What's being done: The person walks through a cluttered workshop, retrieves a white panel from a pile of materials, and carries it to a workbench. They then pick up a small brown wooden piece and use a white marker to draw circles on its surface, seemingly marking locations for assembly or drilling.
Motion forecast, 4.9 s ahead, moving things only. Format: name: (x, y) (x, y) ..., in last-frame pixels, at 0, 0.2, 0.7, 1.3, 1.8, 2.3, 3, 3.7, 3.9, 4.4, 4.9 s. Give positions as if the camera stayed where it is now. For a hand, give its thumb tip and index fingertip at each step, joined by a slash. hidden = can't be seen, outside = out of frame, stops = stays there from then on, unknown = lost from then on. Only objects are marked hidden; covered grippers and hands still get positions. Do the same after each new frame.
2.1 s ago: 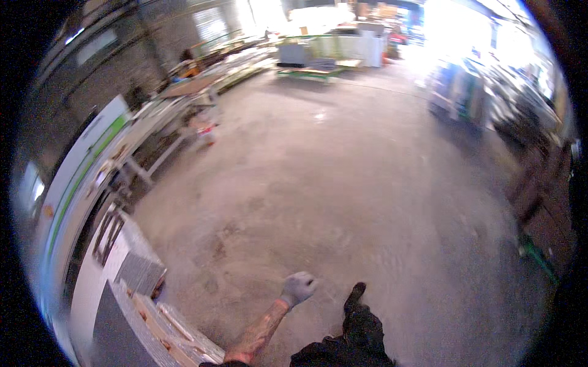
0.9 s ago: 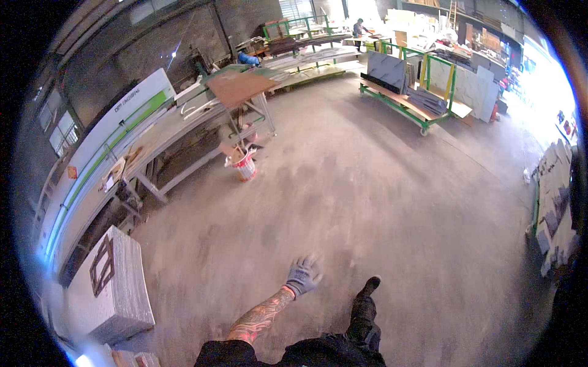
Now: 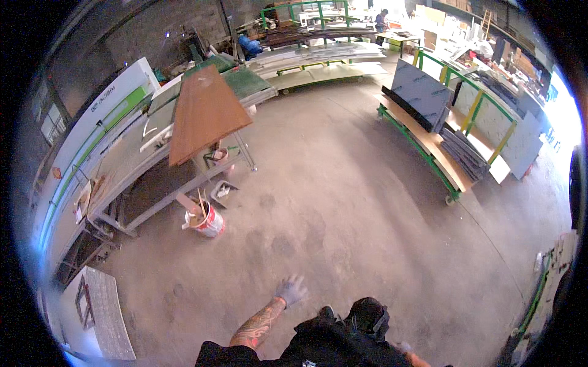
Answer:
left hand: (300, 292)/(295, 280) (318, 207)/(316, 193) (310, 197)/(305, 204) (314, 81)/(312, 76) (317, 94)/(314, 96) (314, 69)/(312, 70) (336, 54)/(333, 56) (367, 40)/(368, 41) (377, 32)/(378, 33) (397, 29)/(399, 31) (403, 32)/(404, 32)
right hand: (387, 339)/(391, 343) (387, 293)/(389, 299) (381, 110)/(383, 109) (367, 119)/(370, 124) (355, 64)/(356, 64) (361, 79)/(363, 82) (372, 58)/(373, 60) (377, 51)/(379, 53) (375, 46)/(376, 48) (393, 51)/(393, 53) (398, 47)/(399, 49)

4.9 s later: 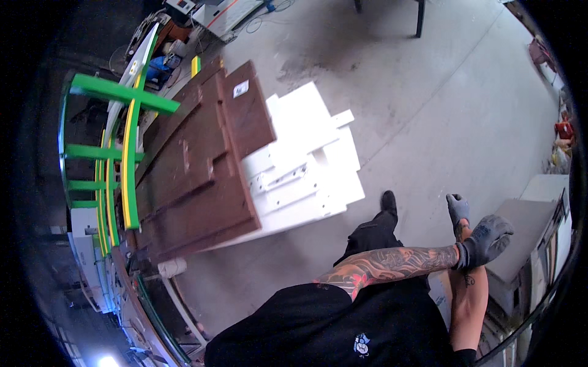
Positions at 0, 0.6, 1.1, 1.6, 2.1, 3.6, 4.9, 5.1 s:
left hand: (510, 249)/(513, 240) (458, 72)/(460, 69) (381, 53)/(380, 59) (410, 33)/(407, 33) (478, 60)/(475, 62) unknown
right hand: (449, 195)/(450, 198) (452, 101)/(452, 105) (471, 99)/(472, 107) (423, 129)/(421, 136) (482, 131)/(477, 135) unknown

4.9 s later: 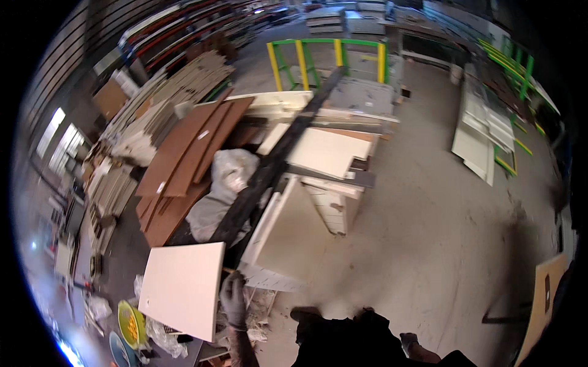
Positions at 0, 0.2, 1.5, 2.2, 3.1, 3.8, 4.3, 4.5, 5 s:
left hand: (237, 280)/(239, 273) (342, 261)/(343, 256) (414, 178)/(410, 182) (442, 141)/(438, 144) (478, 212)/(475, 211) outside outside outside unknown
right hand: (398, 334)/(399, 339) (415, 310)/(414, 310) (472, 233)/(469, 235) (477, 208)/(473, 211) (466, 293)/(462, 295) (434, 355)/(433, 351) unknown

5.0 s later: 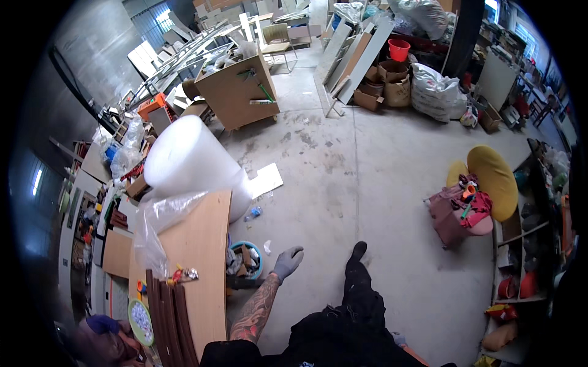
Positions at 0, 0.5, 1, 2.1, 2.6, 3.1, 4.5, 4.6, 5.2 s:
large gray panel with printed film and stepped edge: (333, 53) (333, 53) (333, 53) (333, 53) (333, 53) (339, 46) (274, 60) stops
left hand: (302, 256)/(301, 252) (291, 228)/(289, 232) (281, 121)/(281, 126) (280, 45)/(280, 47) (279, 42)/(279, 44) (281, 41)/(281, 42) (297, 32)/(297, 33) stops
right hand: (390, 333)/(389, 334) (398, 171)/(398, 176) (356, 128)/(357, 133) (320, 49)/(322, 51) (338, 32)/(343, 31) (341, 25)/(346, 25) (272, 35)/(272, 37) (271, 36)/(272, 38) (266, 33)/(267, 35)

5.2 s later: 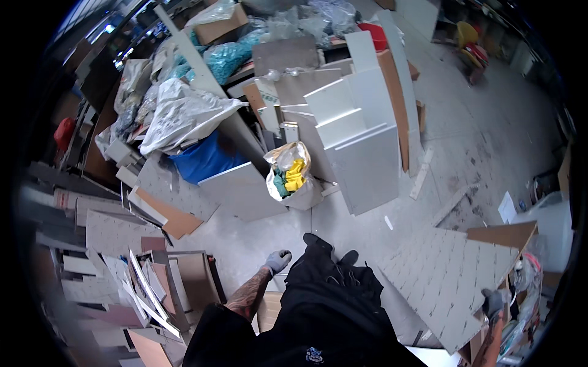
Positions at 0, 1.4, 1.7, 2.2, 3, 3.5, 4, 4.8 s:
white-edged gray panel with printed film: (175, 188) (175, 188) (175, 188) (175, 188) (175, 188) (172, 188) (170, 181) (165, 168)
left hand: (291, 255)/(290, 254) (218, 279)/(222, 279) (207, 283)/(210, 282) (165, 242)/(167, 242) (140, 220)/(143, 221) (140, 233)/(143, 234) (140, 228)/(142, 229) (145, 212)/(146, 211)
right hand: (485, 291)/(483, 287) (280, 218)/(286, 213) (275, 217)/(280, 215) (218, 191)/(222, 193) (155, 181)/(158, 179) (148, 175)/(147, 170) (149, 173)/(148, 170) (140, 181)/(139, 178)

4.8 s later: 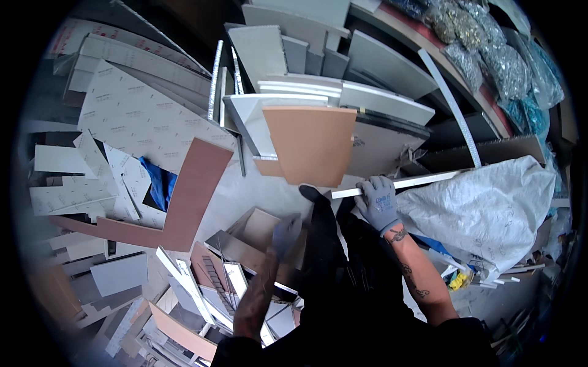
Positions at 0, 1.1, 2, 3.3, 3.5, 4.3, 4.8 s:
white-edged gray panel with printed film: (404, 183) (390, 183) (389, 182) (375, 175) stops
orange-brown wooden panel: (311, 145) (318, 178) (322, 192) stops
white offcut panel: (257, 124) (271, 164) (275, 178) stops
dark gray panel with yellow stickers: (240, 131) (240, 131) (240, 131) (279, 162) (284, 168) stops
taupe panel with printed logo: (379, 151) (379, 151) (379, 151) (379, 151) (379, 151) (379, 151) (368, 157)
left hand: (299, 222)/(299, 215) (300, 172)/(304, 159) (304, 187)/(307, 174) stops
right hand: (359, 197)/(362, 187) (358, 197)/(360, 186) (357, 196)/(357, 184) (327, 166)/(328, 160) (331, 174)/(331, 163) (372, 142)/(368, 122) (374, 144)/(370, 133)

